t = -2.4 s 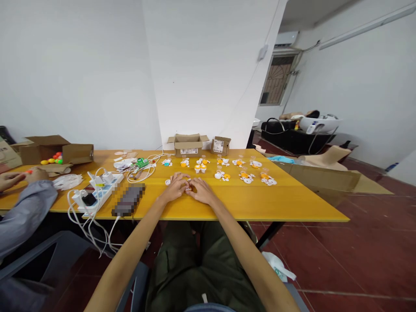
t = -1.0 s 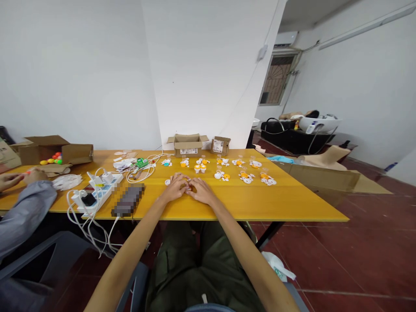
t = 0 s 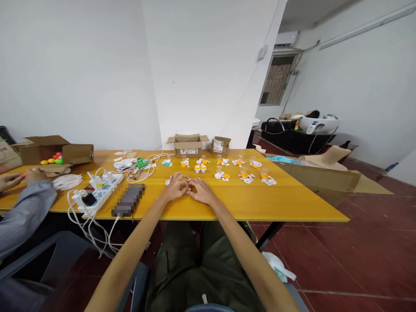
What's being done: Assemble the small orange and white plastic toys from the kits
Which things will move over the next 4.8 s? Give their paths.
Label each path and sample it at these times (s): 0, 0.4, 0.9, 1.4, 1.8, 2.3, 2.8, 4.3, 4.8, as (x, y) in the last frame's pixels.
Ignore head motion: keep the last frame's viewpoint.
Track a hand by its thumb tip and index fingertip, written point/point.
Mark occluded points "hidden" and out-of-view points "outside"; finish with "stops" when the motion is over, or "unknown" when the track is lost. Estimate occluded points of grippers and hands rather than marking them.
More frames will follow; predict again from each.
left hand: (188, 188)/(188, 191) (187, 188)/(188, 191) (187, 188)/(188, 191) (186, 186)/(187, 190) (186, 187)/(187, 190) (180, 179)/(183, 181) (170, 177)/(171, 177) (174, 176)/(176, 176) (172, 179)/(175, 178)
right hand: (185, 193)/(187, 191) (185, 192)/(187, 191) (185, 192)/(186, 191) (185, 192)/(186, 190) (185, 192)/(186, 190) (197, 181)/(194, 179) (195, 184)/(194, 186) (196, 182)/(194, 184) (193, 183)/(190, 185)

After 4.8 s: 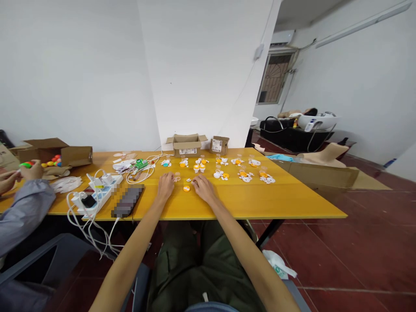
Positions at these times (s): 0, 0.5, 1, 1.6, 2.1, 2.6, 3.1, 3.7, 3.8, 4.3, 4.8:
left hand: (172, 179)/(175, 179) (170, 182)/(171, 182) (167, 181)/(168, 181) (186, 181)/(188, 182) (187, 181)/(187, 184) (188, 183)/(188, 186) (188, 186)/(185, 188) stops
right hand: (192, 183)/(190, 185) (190, 187)/(187, 186) (185, 190)/(185, 187) stops

